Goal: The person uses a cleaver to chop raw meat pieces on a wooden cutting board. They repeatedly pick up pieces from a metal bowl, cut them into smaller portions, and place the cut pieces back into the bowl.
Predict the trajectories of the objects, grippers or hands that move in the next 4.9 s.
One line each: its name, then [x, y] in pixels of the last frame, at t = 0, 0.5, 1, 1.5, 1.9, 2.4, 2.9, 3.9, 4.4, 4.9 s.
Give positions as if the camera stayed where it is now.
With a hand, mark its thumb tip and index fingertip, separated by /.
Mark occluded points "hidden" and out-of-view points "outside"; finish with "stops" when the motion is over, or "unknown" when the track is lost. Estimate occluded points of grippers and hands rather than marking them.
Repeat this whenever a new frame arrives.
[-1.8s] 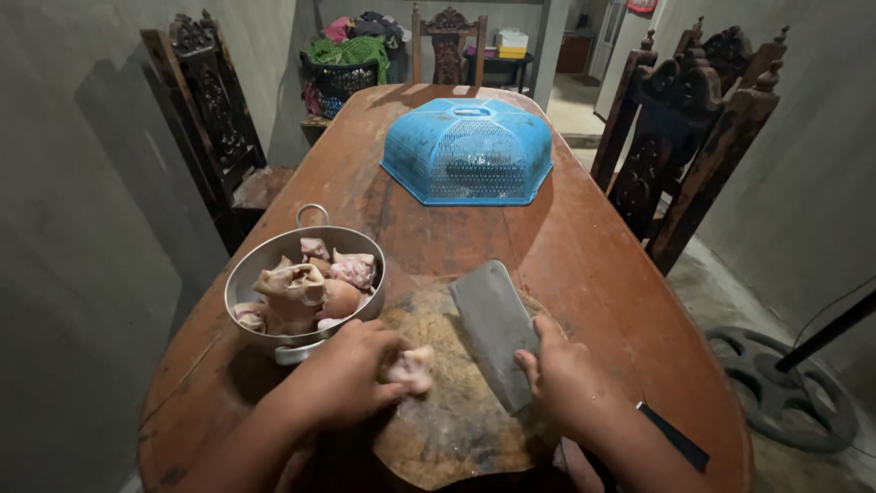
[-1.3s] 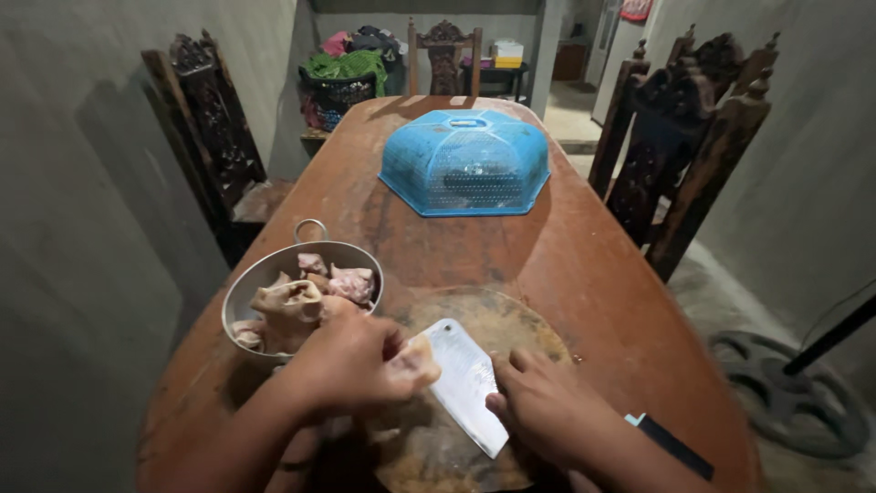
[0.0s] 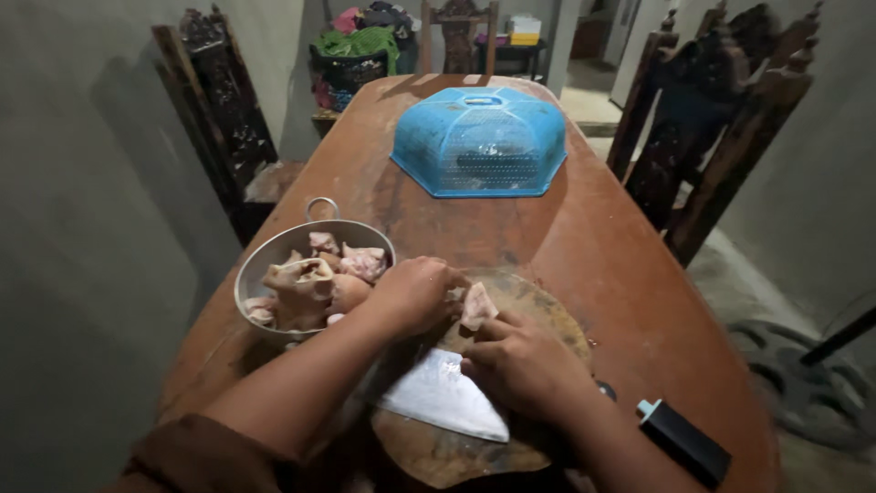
steel cleaver with black handle: [452, 400] [452, 400] [452, 400] [452, 400] [452, 400] [452, 400] [455, 375] [492, 331] [431, 340] [437, 359]
pink piece of raw meat: [364, 263] [364, 263] [364, 263] [364, 263] [373, 261] [397, 265] [375, 311] [418, 365] [414, 375] [414, 380]
left hand: [458, 305]/[466, 286] [365, 255]/[366, 242] [322, 283]/[317, 274] [371, 273]/[351, 260] [377, 281]/[372, 242] [415, 284]/[399, 264] [399, 301]/[388, 269] [422, 380]/[405, 333] [410, 375]/[401, 345] [409, 378]/[403, 345]
right hand: [462, 368]/[464, 358] [460, 357]/[462, 351] [459, 362]/[458, 354] [459, 360]/[459, 350] [457, 361]/[459, 355] [449, 393]/[469, 356] [478, 389]/[498, 360] [504, 338]/[514, 316] [470, 356]/[473, 321] [484, 382]/[481, 355]

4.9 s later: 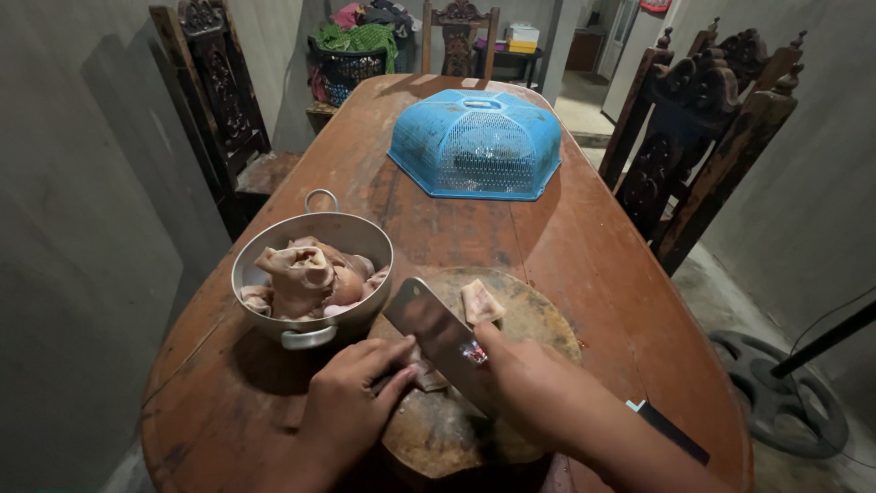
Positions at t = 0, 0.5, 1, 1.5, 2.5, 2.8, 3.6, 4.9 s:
steel cleaver with black handle: [449, 349] [466, 356] [431, 325] [467, 349] [476, 358] [467, 344] [441, 320] [496, 372]
left hand: [410, 372]/[405, 340] [412, 371]/[408, 345] [415, 375]/[406, 345] [418, 371]/[421, 339] [424, 361]/[417, 330] [426, 360]/[420, 334] [429, 365]/[418, 337] [413, 376]/[412, 338]
right hand: [485, 379]/[482, 352] [526, 399]/[505, 356] [449, 359]/[441, 342] [492, 379]/[505, 360] [525, 406]/[521, 375] [518, 410]/[510, 366] [464, 364]/[438, 323] [525, 398]/[543, 393]

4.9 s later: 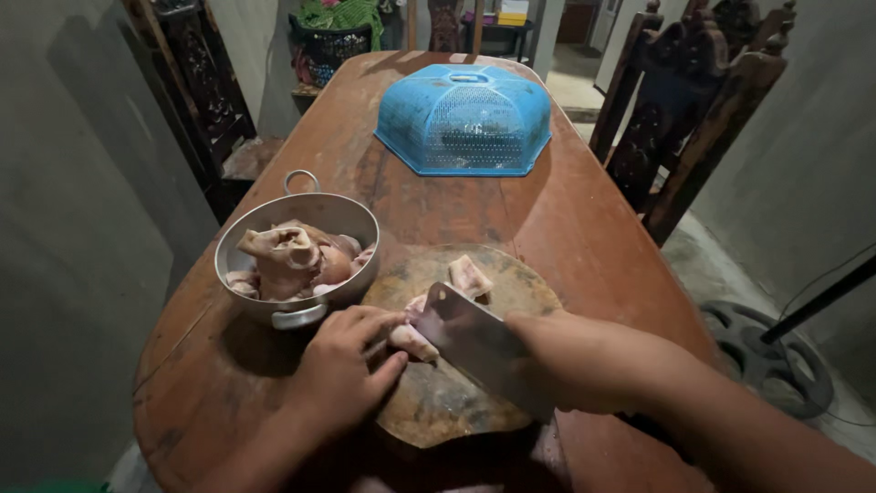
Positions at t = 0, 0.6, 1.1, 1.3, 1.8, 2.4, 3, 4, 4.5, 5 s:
steel cleaver with black handle: [475, 346] [486, 318] [484, 325] [477, 334] [418, 336] stops
pale squarish piece of raw meat: [469, 277] [469, 277] [469, 277] [469, 277] [469, 277] [504, 269] hidden [508, 274] stops
pink piece of raw meat: [415, 334] [423, 331] [427, 343] [426, 343] [420, 272] [470, 259] [457, 266] stops
left hand: [401, 355]/[398, 317] [406, 361]/[423, 293] [408, 369]/[417, 328] [410, 370]/[419, 324] [419, 296]/[414, 258] [480, 270]/[455, 252] [391, 271]/[383, 244] [258, 296]/[269, 287] [301, 299]/[298, 287] [299, 295]/[304, 284]
right hand: [511, 372]/[529, 366] [503, 331]/[518, 327] [504, 333]/[511, 337] [483, 336]/[502, 336] [468, 292]/[496, 268] [492, 296]/[521, 286] [469, 300]/[477, 285] [401, 365]/[422, 353] [405, 364]/[426, 350] [407, 365]/[429, 353]

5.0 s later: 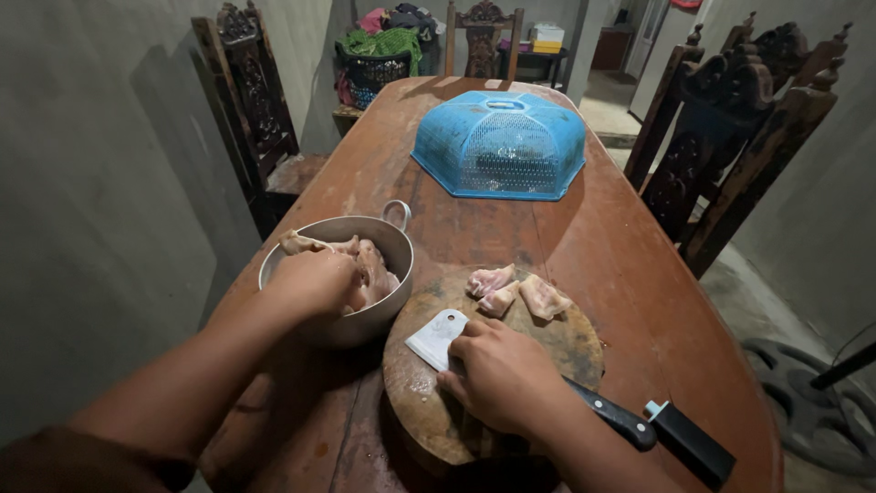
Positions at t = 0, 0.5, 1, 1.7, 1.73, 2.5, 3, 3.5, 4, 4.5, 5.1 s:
steel cleaver with black handle: [452, 351] [452, 351] [452, 351] [452, 351] [452, 351] [524, 364] [480, 320] [469, 320] [474, 338] [501, 370] [460, 322]
thin ragged piece of raw meat: hidden [404, 276] [442, 332] [434, 352] [437, 352] [450, 333] [455, 348] [452, 348] [447, 356] [446, 351] [456, 363]
left hand: [338, 307]/[343, 296] [390, 290]/[382, 278] [422, 341]/[424, 331] [421, 367]/[427, 350] [423, 368]/[426, 351] [432, 361]/[444, 347] [443, 376]/[438, 355] [440, 372]/[444, 353] [440, 374]/[442, 360] [438, 373]/[446, 355] [451, 377]/[451, 363]
right hand: [441, 382]/[463, 371] [450, 367]/[463, 339] [459, 327]/[447, 318] [506, 372]/[503, 335] [514, 382]/[512, 342] [569, 389]/[570, 390] [521, 368]/[531, 353] [508, 364]/[517, 354] [523, 405]/[526, 375] [559, 417]/[561, 404] [517, 409]/[509, 353]

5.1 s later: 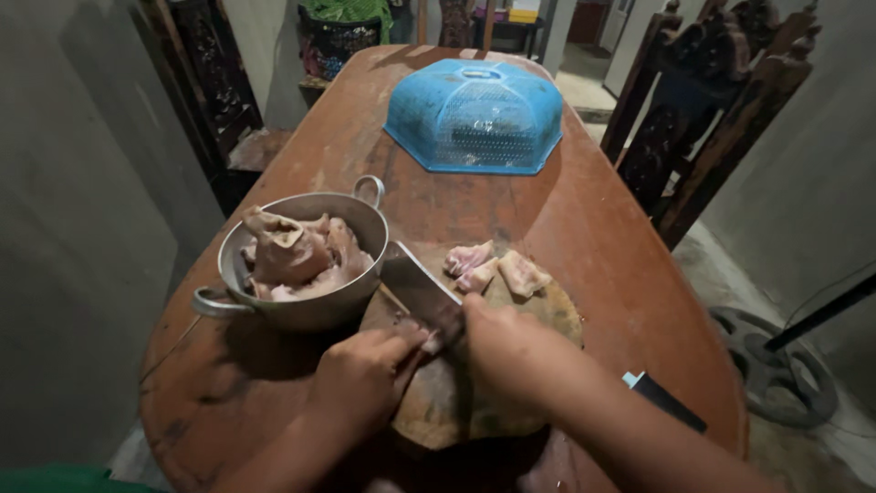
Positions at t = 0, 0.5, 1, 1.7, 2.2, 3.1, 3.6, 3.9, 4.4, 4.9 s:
steel cleaver with black handle: [428, 294] [452, 332] [454, 325] [478, 300] [488, 305] [505, 299] [517, 298] [497, 321] [444, 371] [436, 369]
thin ragged piece of raw meat: [426, 336] [415, 330] [415, 327] [431, 322] [445, 311] [439, 266] [446, 259] [430, 280] [435, 281] [468, 280]
left hand: [422, 350]/[421, 336] [414, 345]/[413, 332] [414, 345]/[414, 331] [404, 329]/[399, 308] [444, 333]/[442, 290] [430, 277]/[416, 266] [454, 288]/[434, 209] [380, 274]/[393, 201] [434, 286]/[420, 262] [458, 271]/[445, 256]
right hand: [488, 378]/[480, 323] [519, 378]/[512, 347] [501, 403]/[500, 340] [512, 331]/[523, 319] [525, 334]/[536, 329] [524, 336]/[544, 329] [530, 336]/[549, 327] [543, 360]/[545, 365] [464, 406]/[460, 356] [475, 308]/[490, 264]

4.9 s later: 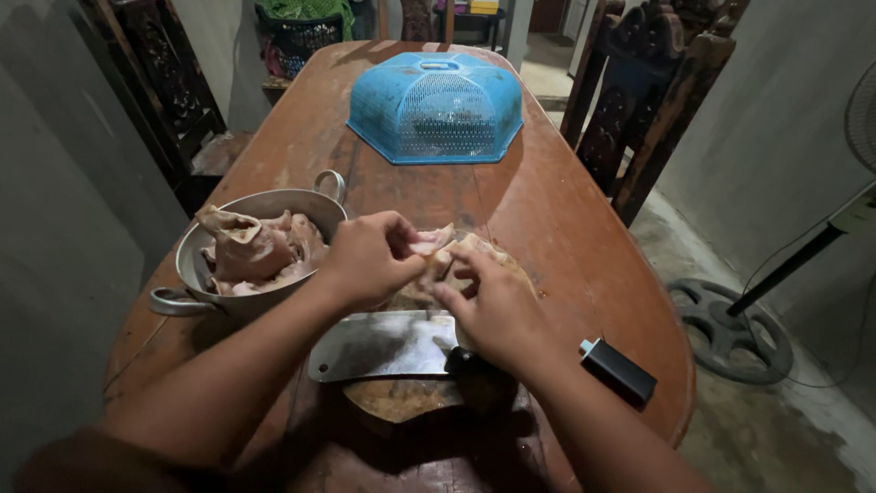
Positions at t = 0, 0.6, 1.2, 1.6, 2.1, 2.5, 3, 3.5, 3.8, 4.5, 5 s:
pale squarish piece of raw meat: [486, 251] [486, 251] [472, 248] stops
large skin-on chunk of raw meat: [245, 246] [245, 246] [245, 246] [245, 246] [245, 246] [254, 246] [259, 247] [249, 229] [251, 180] [234, 239] [260, 248]
left hand: [422, 256]/[409, 244] [419, 292]/[398, 209] [455, 271]/[432, 235] [435, 264]/[410, 220] [259, 211]/[260, 187] [256, 272]/[241, 213] [254, 290]/[251, 237] [230, 245]/[219, 195] [212, 188]/[213, 134] [189, 267]/[202, 219] [250, 280]/[265, 205]
right hand: [437, 289]/[450, 248] [525, 248]/[538, 251] [500, 260]/[494, 255] [505, 254]/[507, 244] [444, 315]/[455, 315] stops

